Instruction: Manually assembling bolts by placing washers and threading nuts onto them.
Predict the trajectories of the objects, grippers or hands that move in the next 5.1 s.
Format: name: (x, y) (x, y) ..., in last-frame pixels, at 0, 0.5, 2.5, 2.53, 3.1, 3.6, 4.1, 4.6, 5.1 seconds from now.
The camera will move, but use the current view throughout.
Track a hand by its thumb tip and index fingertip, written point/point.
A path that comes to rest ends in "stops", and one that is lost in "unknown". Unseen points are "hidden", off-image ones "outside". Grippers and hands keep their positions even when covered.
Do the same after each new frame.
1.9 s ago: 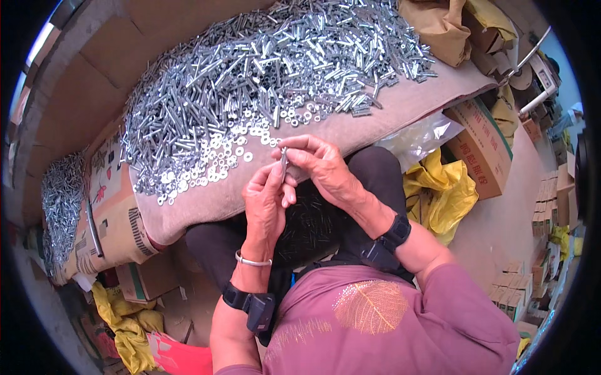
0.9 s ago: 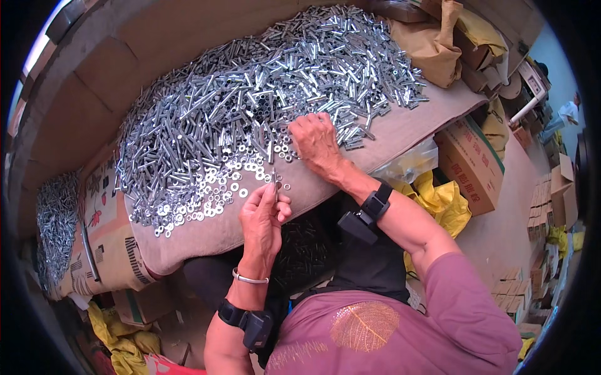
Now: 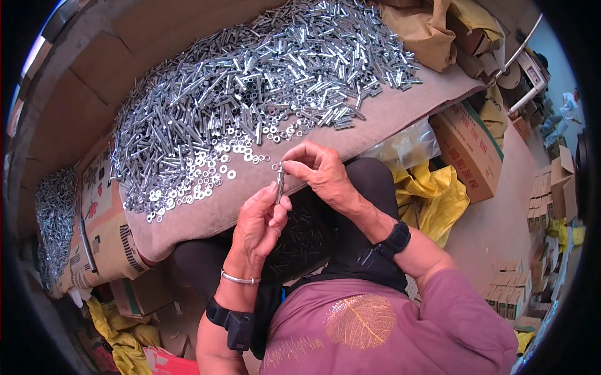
small hex nut: (281, 169) (281, 185) hidden hidden hidden hidden hidden hidden hidden
bunch of silver bolts: hidden hidden hidden hidden hidden hidden hidden (201, 159) (191, 147)
left hand: (269, 184)/(284, 188) (273, 203)/(276, 201) (241, 201)/(237, 195) (229, 197)/(227, 192) (167, 165)/(170, 160) (173, 170)/(174, 159) (155, 148)/(153, 150) (197, 151)/(200, 153) (194, 149)/(198, 145)
right hand: (287, 165)/(285, 162) (290, 185)/(281, 176) (304, 189)/(296, 192) (303, 189)/(295, 191) (279, 202)/(272, 202) (282, 210)/(273, 209) (280, 210)/(271, 210) (262, 179)/(253, 176) (248, 172)/(242, 168)

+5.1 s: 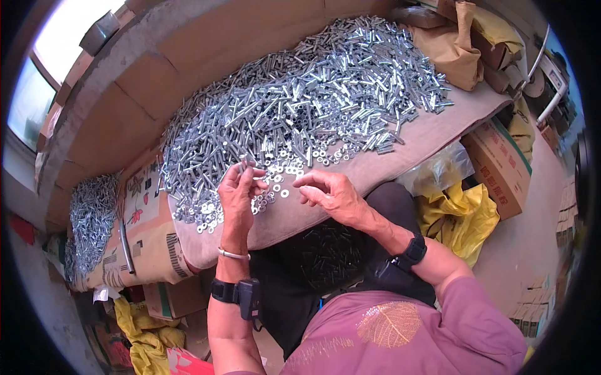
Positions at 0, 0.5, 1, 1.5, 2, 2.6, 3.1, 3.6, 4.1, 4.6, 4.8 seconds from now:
bunch of silver bolts: (246, 166) (299, 224) (296, 231) (264, 238) (265, 234) (289, 231) (294, 235) (300, 239) (281, 229) (274, 220) (278, 213)
silver metal sleeve: hidden hidden hidden hidden hidden (308, 191) (321, 212) (314, 235) (288, 225) (283, 214) (288, 207)
left hand: (249, 167)/(252, 165) (306, 226)/(309, 225) (299, 237)/(308, 230) (272, 240)/(280, 234) (270, 235)/(277, 229) (296, 232)/(299, 224) (301, 235)/(305, 229) (313, 241)/(317, 236) (286, 235)/(292, 229) (277, 218)/(284, 216) (281, 212)/(286, 212)
right hand: (302, 190)/(295, 187) (305, 214)/(306, 209) (313, 239)/(314, 230) (283, 185)/(278, 177) (262, 154)/(260, 152) (311, 189)/(305, 178) (328, 211)/(317, 207) (312, 232)/(311, 224) (291, 206)/(291, 198) (284, 179)/(287, 177) (288, 177)/(288, 175)

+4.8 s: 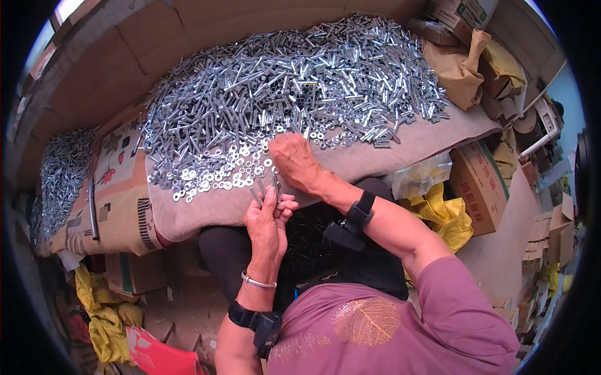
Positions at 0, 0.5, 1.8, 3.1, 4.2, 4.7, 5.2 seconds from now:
bunch of silver bolts: (266, 190) (276, 186) (273, 189) (281, 212) (279, 212) (272, 203) (284, 204)
silver metal sleeve: (277, 186) (288, 183) (284, 186) (292, 213) hidden hidden hidden
left hand: (269, 189)/(275, 190) (280, 185)/(284, 186) (279, 188)/(286, 192) (287, 215)/(293, 216) (285, 210)/(293, 204) (275, 206)/(279, 201) (287, 205)/(291, 200)
right hand: (279, 155)/(280, 154) (295, 171)/(292, 164) (287, 169)/(287, 167) (301, 197)/(296, 195) (294, 196)/(291, 198) (294, 137)/(304, 129) (310, 161)/(305, 149)

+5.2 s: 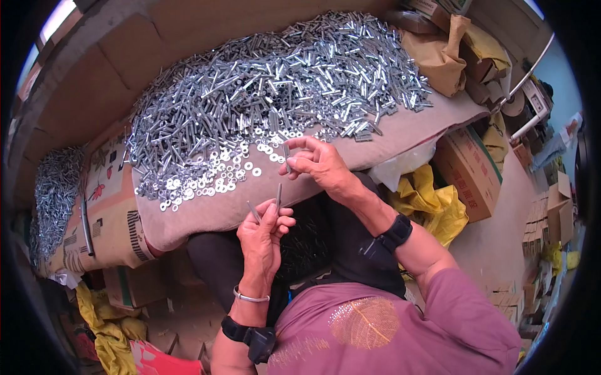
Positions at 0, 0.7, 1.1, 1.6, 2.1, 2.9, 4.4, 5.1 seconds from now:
bunch of silver bolts: (269, 205) (286, 217) (264, 210) (252, 213) (268, 208) (290, 207) (288, 191) (298, 189)
silver metal sleeve: (287, 157) (305, 215) (273, 204) (260, 209) (276, 204) (299, 202) (297, 189) (306, 187)
left hand: (271, 206)/(276, 200) (293, 215)/(300, 209) (267, 213)/(274, 205) (255, 214)/(262, 208) (270, 208)/(275, 204) (292, 204)/(299, 205) (291, 190)/(298, 194) (301, 186)/(307, 188)
right hand: (290, 160)/(286, 148) (314, 209)/(307, 205) (275, 178)/(273, 163) (265, 170)/(257, 159) (312, 176)/(307, 166) (310, 187)/(309, 183) (311, 165)/(312, 164) (311, 166)/(307, 165)

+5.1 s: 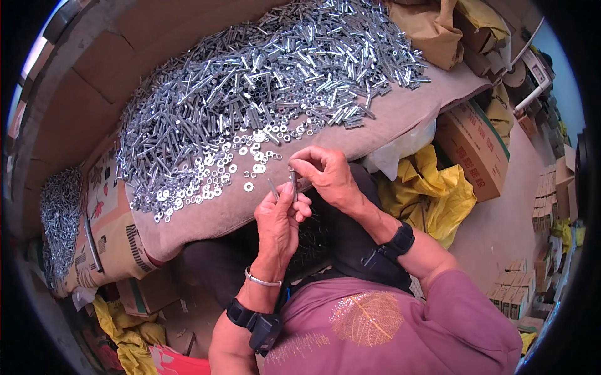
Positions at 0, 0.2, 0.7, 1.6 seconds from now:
bunch of silver bolts: (285, 188) (282, 189) (276, 182) (281, 205)
silver metal sleeve: (293, 186) (291, 187) (281, 178) (293, 200)
left hand: (286, 186)/(295, 186) (282, 185)/(291, 185) (272, 180)/(283, 179) (288, 205)/(297, 206)
right hand: (295, 162)/(293, 161) (295, 172)/(290, 165) (296, 142)/(296, 131) (301, 186)/(294, 182)

